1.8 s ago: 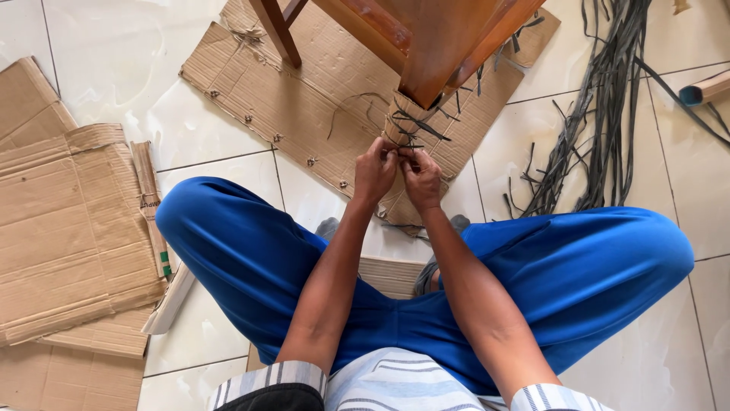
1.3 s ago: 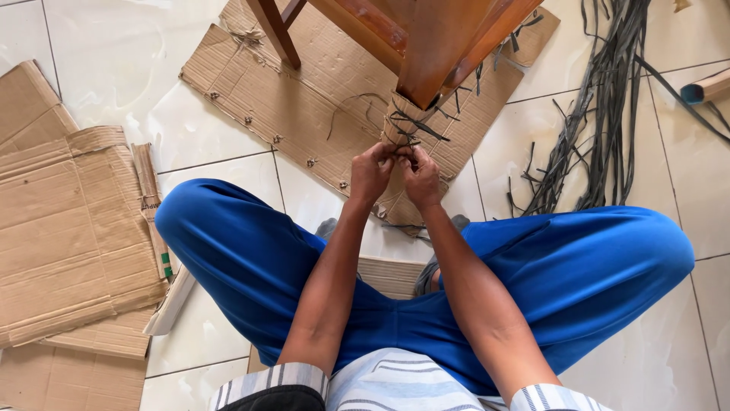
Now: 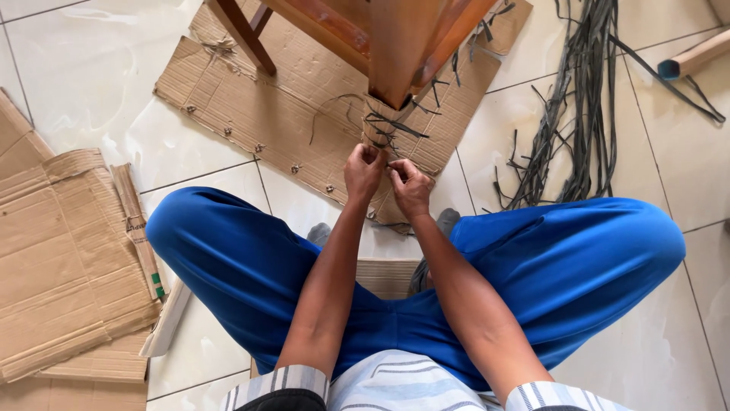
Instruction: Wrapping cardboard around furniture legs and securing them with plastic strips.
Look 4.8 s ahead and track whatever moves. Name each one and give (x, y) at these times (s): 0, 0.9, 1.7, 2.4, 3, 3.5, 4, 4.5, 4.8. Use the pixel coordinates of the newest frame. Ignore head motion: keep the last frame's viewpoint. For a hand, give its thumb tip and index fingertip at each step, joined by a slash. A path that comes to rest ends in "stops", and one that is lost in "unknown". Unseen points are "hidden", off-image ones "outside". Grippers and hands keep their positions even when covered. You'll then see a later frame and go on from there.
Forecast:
black plastic tie strip: hidden (508, 184) (441, 190) (414, 182) (430, 146) (416, 161) (392, 141) (392, 157) (390, 171)
left hand: (385, 154)/(378, 155) (436, 193)/(430, 192) (446, 203)/(450, 183) (405, 166)/(401, 173) (371, 135)/(374, 130) (376, 157)/(383, 149) (365, 128)/(360, 120) (368, 166)/(366, 164) (375, 172)/(372, 168)
right hand: (390, 171)/(389, 165) (493, 195)/(498, 193) (446, 185)/(442, 183) (422, 185)/(422, 186) (432, 147)/(428, 153) (412, 147)/(405, 142) (418, 147)/(418, 145) (412, 167)/(412, 167) (389, 182)/(390, 181)

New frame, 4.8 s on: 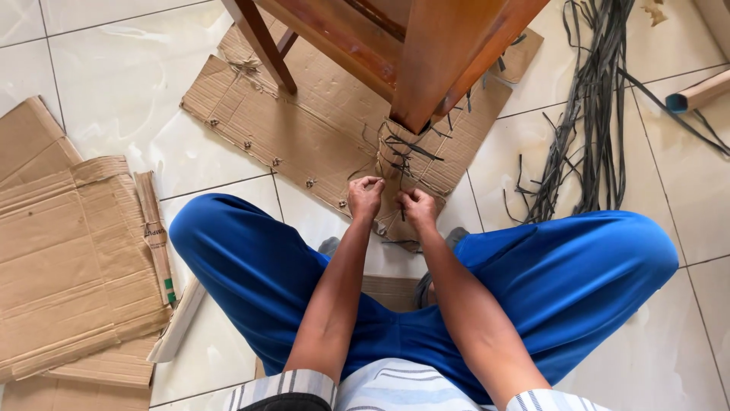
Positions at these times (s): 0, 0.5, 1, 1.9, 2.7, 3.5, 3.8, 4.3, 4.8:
black plastic tie strip: (398, 183) (387, 187) (386, 187) (385, 178) (384, 176) (385, 177) (388, 174) (390, 170) (388, 168)
left hand: (384, 183)/(381, 180) (386, 186)/(383, 182) (391, 188)/(388, 182) (381, 188)/(383, 182) (360, 165)/(382, 175) (383, 184)/(382, 179) (375, 181)/(374, 180) (371, 175)/(370, 175) (370, 175)/(374, 172)
right hand: (397, 194)/(398, 193) (392, 199)/(389, 192) (392, 199)/(390, 194) (389, 181)/(386, 175) (392, 181)/(393, 181) (390, 187)/(386, 181) (403, 179)/(406, 177) (407, 176)/(410, 175) (401, 182)/(400, 175)

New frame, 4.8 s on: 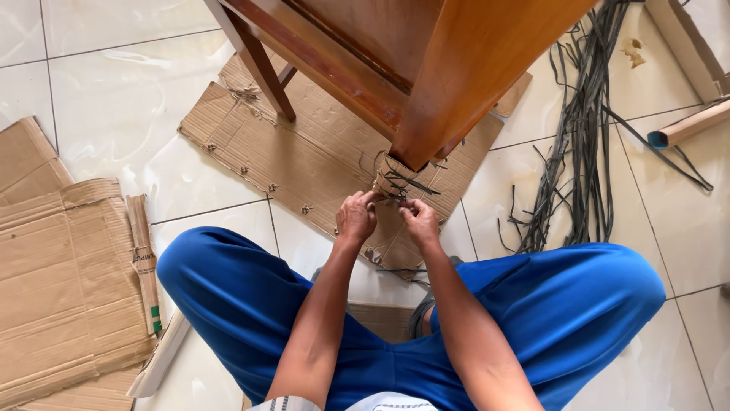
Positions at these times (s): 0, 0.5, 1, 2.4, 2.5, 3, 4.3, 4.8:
left hand: (371, 206)/(375, 202) (381, 212)/(388, 213) (378, 194)/(383, 201) (384, 208)/(387, 207) (385, 208)/(387, 206) stops
right hand: (401, 212)/(400, 205) (394, 210)/(390, 201) (393, 211)/(392, 208) (393, 210)/(394, 208) (392, 211)/(391, 206) (389, 213)/(388, 208) (407, 210)/(407, 209) (417, 203)/(416, 200)

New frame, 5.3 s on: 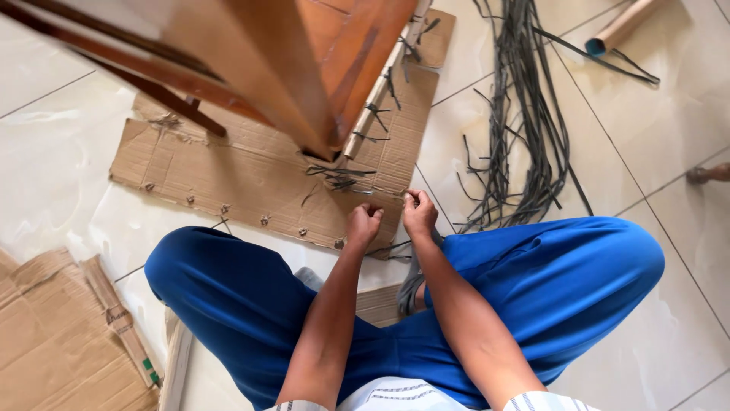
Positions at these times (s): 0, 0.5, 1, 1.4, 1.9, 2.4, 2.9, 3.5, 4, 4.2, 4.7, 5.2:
black plastic tie strip: hidden (466, 183) (445, 165) (406, 212) (400, 178) (379, 171) (366, 172) (352, 185) (346, 205) stops
left hand: (382, 211)/(380, 209) (400, 221)/(399, 219) (396, 216)/(394, 213) (396, 199)/(395, 196) (354, 198)/(348, 193) (324, 177)/(325, 170) (336, 171)/(331, 171) (335, 188)/(333, 189) (343, 199)/(340, 197) (345, 202)/(342, 199) (346, 212)/(344, 208) (342, 214)/(342, 210)
right hand: (408, 194)/(408, 192) (468, 193)/(475, 184) (452, 186)/(447, 183) (399, 207)/(396, 204) (401, 186)/(401, 184) (378, 172)/(372, 164) (368, 169)/(365, 163) (363, 189)/(364, 187) (352, 217)/(348, 211) (350, 219)/(344, 209) (345, 207)/(345, 202) (347, 208)/(341, 204)

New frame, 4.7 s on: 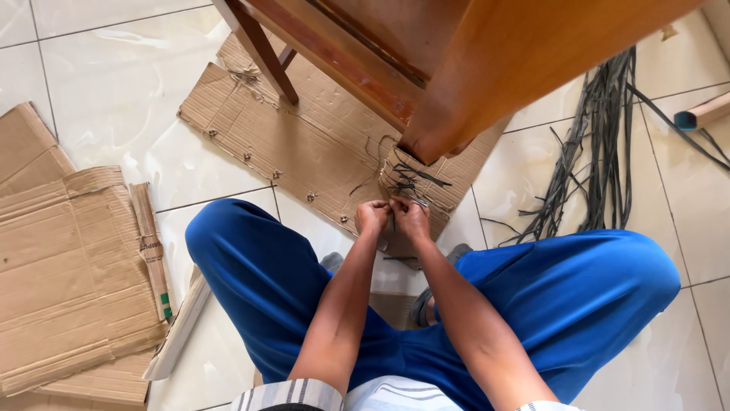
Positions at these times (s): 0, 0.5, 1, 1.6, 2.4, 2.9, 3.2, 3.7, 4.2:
left hand: (388, 209)/(387, 205) (386, 210)/(387, 206) (372, 189)/(379, 196) (381, 194)/(383, 197) (381, 197)/(378, 197) (380, 201)/(378, 196) (380, 205)/(379, 193) (375, 202)/(373, 201) (368, 201)/(366, 203)
right hand: (391, 204)/(392, 199) (394, 206)/(388, 200) (390, 205)/(387, 201) (386, 206)/(388, 201) (386, 203)/(386, 200) (385, 206)/(384, 201) (387, 206)/(384, 200) (395, 201)/(395, 199) (407, 194)/(408, 198)

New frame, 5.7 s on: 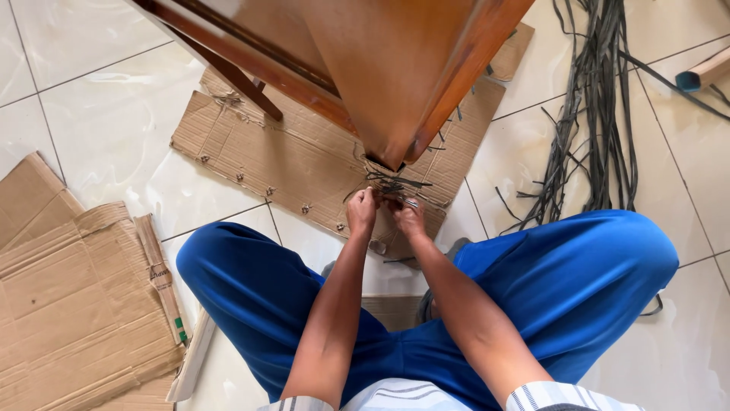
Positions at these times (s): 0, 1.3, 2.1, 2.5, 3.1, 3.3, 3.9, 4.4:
left hand: (370, 189)/(376, 193) (382, 199)/(383, 194) (381, 201)/(382, 196) (382, 201)/(381, 199) (371, 194)/(374, 194) (368, 193)/(371, 193) (375, 192)/(372, 189) (345, 173)/(344, 164)
right hand: (397, 217)/(399, 210) (388, 203)/(388, 196) (388, 206)/(386, 199) (389, 210)/(386, 202) (404, 203)/(400, 204) (401, 207)/(400, 208) (399, 214)/(399, 212) (408, 192)/(407, 187)

